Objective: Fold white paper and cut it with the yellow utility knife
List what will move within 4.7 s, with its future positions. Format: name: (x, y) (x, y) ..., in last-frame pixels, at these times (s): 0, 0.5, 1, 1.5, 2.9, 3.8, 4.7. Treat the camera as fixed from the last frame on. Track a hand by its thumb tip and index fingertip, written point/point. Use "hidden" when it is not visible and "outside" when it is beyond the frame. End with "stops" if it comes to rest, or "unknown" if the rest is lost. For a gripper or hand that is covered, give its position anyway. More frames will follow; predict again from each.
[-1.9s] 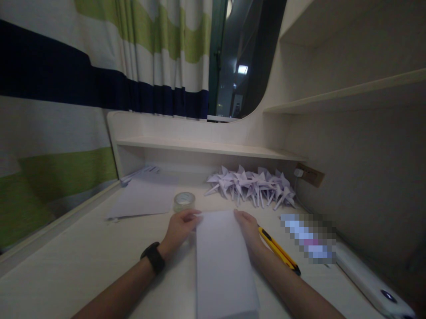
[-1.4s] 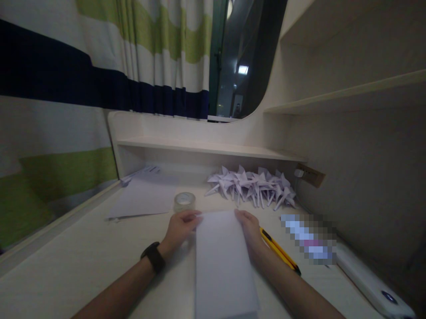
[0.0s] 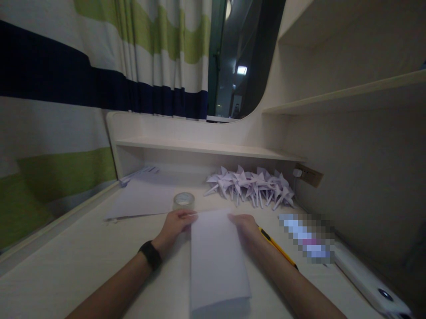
folded white paper sheet: (218, 257) (219, 253) (213, 283) (213, 281) (204, 262) (205, 233) (216, 209)
left hand: (199, 217)/(197, 215) (197, 214)/(195, 214) (207, 227)/(201, 239) (205, 227)/(199, 234) (193, 217)/(187, 223) (186, 206)/(186, 211) (191, 212)/(190, 211)
right hand: (229, 216)/(228, 224) (228, 218)/(231, 226) (215, 242)/(220, 246) (213, 240)/(219, 244) (237, 242)/(242, 244) (223, 223)/(227, 211) (244, 210)/(239, 204)

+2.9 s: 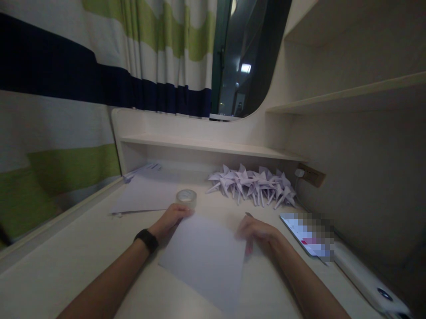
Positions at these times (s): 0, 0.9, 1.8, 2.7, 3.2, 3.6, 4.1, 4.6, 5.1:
folded white paper sheet: (206, 257) (207, 229) (218, 206) (222, 232) (220, 246) (215, 244) (212, 243) (213, 243) (210, 240)
left hand: (196, 213)/(190, 220) (189, 203)/(189, 207) (194, 208)/(193, 208) (199, 211)/(200, 207) (195, 222)/(196, 225) (199, 223)/(201, 220) (211, 240)/(209, 224) (209, 240)/(209, 225) (221, 275)/(232, 255)
right hand: (238, 239)/(244, 241) (225, 220)/(228, 209) (246, 208)/(241, 202) (241, 207)/(241, 210) (238, 221)/(236, 222) (230, 224)/(226, 222) (216, 237)/(214, 223) (219, 240)/(217, 226) (226, 241)/(224, 226)

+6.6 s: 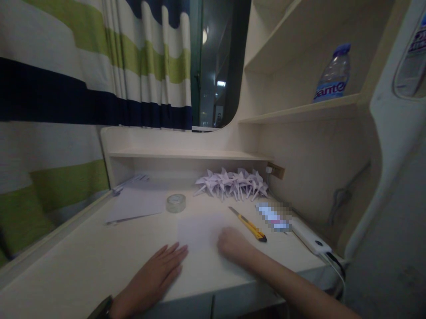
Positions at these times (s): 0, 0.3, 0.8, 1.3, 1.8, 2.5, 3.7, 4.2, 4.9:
left hand: (180, 272)/(190, 252) (180, 272)/(189, 252) (178, 271)/(188, 252) (198, 241)/(195, 249) (182, 247)/(181, 255) (197, 245)/(194, 251) (196, 246)/(196, 250) (195, 251)/(196, 252) (194, 251)/(195, 252)
right hand: (219, 247)/(222, 247) (239, 241)/(241, 243) (212, 260)/(205, 245) (212, 260)/(205, 247) (212, 259)/(206, 246) (212, 259)/(205, 246) (209, 243)/(210, 248) (215, 240)/(216, 246) (232, 229)/(231, 233)

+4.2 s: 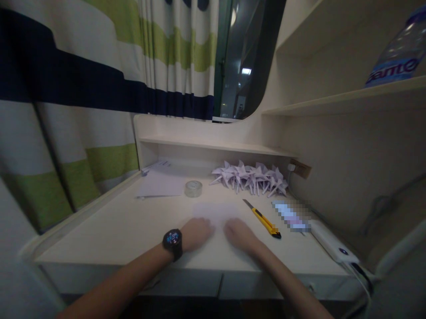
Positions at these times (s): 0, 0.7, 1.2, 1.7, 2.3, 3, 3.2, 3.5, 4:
folded white paper sheet: (218, 218) (218, 221) (217, 221) (216, 222) (214, 221) (212, 208) (212, 201) (212, 200) (211, 203)
left hand: (208, 233)/(209, 234) (208, 233)/(209, 234) (209, 234)/(209, 235) (208, 235)/(209, 235) (205, 191)/(203, 193) (206, 198)/(206, 204) (204, 196)/(205, 200) (202, 193)/(205, 195) (202, 192)/(204, 196)
right hand: (227, 228)/(228, 233) (245, 220)/(244, 224) (230, 204)/(234, 207) (228, 202)/(232, 203) (227, 198)/(234, 201) (230, 197)/(230, 189) (224, 200)/(226, 192) (226, 199)/(226, 193) (226, 194)/(226, 193)

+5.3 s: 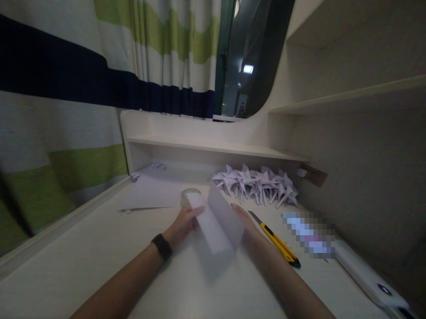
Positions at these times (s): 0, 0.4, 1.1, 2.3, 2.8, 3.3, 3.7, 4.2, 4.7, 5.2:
folded white paper sheet: (218, 221) (219, 219) (223, 225) (215, 258) (207, 245) (206, 244) (205, 243) (205, 243) (204, 244) (207, 247)
yellow utility knife: (278, 242) (278, 242) (299, 229) (262, 246) (255, 253) (257, 260) (256, 261) (256, 264) (254, 260) (258, 265)
left hand: (206, 208)/(207, 212) (204, 207)/(207, 210) (209, 211)/(216, 227) (225, 240)/(231, 230) (233, 250)/(238, 238) unknown
right hand: (233, 204)/(227, 204) (251, 214)/(249, 207) (303, 238)/(300, 230) (251, 248)/(245, 244) (247, 257)/(240, 249) (249, 262)/(242, 257) (245, 264)/(240, 260) (243, 265)/(241, 266) (240, 263)/(240, 263) (245, 268)/(243, 270)

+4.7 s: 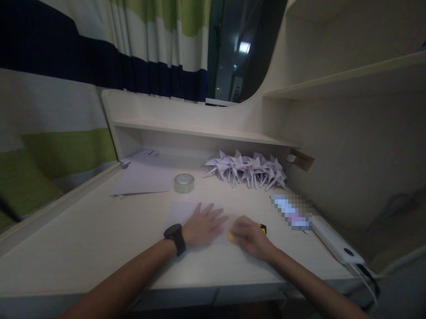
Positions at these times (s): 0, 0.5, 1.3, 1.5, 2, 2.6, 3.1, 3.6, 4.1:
folded white paper sheet: (197, 223) (200, 226) (199, 230) (200, 226) (202, 224) (194, 232) (195, 226) (190, 223) (199, 220)
yellow utility knife: (242, 234) (246, 238) (249, 237) (251, 237) (250, 236) (239, 240) (238, 239) (242, 230) (259, 206)
left hand: (223, 229)/(229, 218) (221, 224)/(226, 211) (198, 212)/(200, 202) (193, 203)/(196, 204) (194, 200)/(195, 204) (194, 207)/(192, 211) (208, 248)/(205, 235) (194, 239)/(196, 242) (193, 208)/(193, 217)
right hand: (231, 238)/(230, 238) (235, 242)/(233, 243) (236, 235)/(234, 237) (237, 235)/(234, 235) (230, 237)/(228, 238) (228, 244)/(226, 238) (229, 241)/(225, 237) (234, 233)/(230, 228) (254, 206)/(253, 200)

